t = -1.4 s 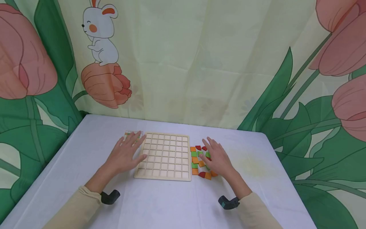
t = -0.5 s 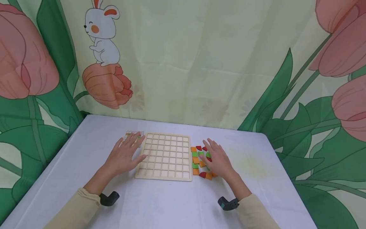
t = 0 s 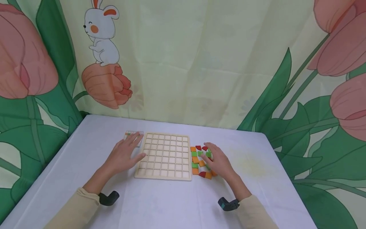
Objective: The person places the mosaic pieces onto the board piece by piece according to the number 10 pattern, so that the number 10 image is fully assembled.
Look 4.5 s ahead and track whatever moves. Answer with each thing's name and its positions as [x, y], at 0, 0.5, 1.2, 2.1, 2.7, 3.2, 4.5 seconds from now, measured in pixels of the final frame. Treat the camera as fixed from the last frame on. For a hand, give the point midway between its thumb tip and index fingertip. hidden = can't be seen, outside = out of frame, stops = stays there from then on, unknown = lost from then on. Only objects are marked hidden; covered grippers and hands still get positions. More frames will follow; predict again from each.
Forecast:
orange square mosaic tile: [196, 160] [196, 160] [196, 160] [195, 160] [195, 160] [194, 159] [186, 153]
left hand: [145, 145] [142, 147] [142, 150] [142, 152] stops
right hand: [204, 151] [202, 154] [199, 157] [197, 161] [197, 162] [197, 161] [187, 154]

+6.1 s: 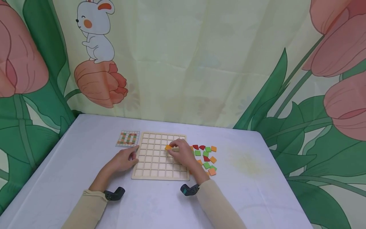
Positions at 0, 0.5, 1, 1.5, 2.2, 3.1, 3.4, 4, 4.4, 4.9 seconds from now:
orange square mosaic tile: [168, 148] [162, 145] [157, 144] [154, 144] [151, 144] [146, 142] stops
right hand: [170, 148] [163, 145] [158, 145] [156, 145] [153, 144] [148, 142] [147, 141] [146, 140] [147, 140] [151, 140]

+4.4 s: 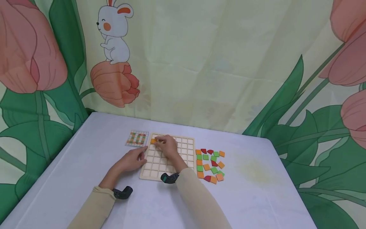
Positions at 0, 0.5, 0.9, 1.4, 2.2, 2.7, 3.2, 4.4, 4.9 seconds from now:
right hand: [156, 140] [160, 141] [162, 141] [166, 142] [175, 145] [181, 148] [187, 150] [205, 155] [208, 157]

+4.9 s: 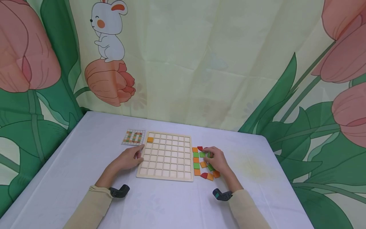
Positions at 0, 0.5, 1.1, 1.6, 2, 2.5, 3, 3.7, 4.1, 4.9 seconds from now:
green square mosaic tile: [202, 155] [201, 155] [202, 155] [198, 154] [193, 153] [187, 150] [179, 148] [171, 145] [167, 145] [160, 143]
right hand: [205, 154] [203, 155] [203, 157] [199, 155] [194, 153] [187, 150] [180, 149] [172, 146] [168, 145] [161, 144]

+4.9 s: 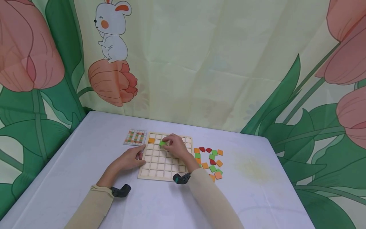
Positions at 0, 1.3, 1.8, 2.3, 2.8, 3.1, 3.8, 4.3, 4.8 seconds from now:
right hand: [163, 144] [159, 142] [161, 142] [166, 143] [169, 144] [171, 144] [179, 145] [185, 145] [191, 146]

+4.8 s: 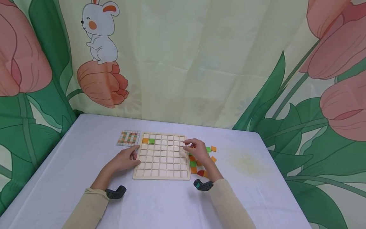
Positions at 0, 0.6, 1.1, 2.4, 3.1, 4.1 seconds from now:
green square mosaic tile: [191, 153] [191, 153] [191, 153] [190, 152] [178, 149] [163, 150]
right hand: [185, 145] [191, 151] [193, 153] [192, 151] [179, 149] [164, 150]

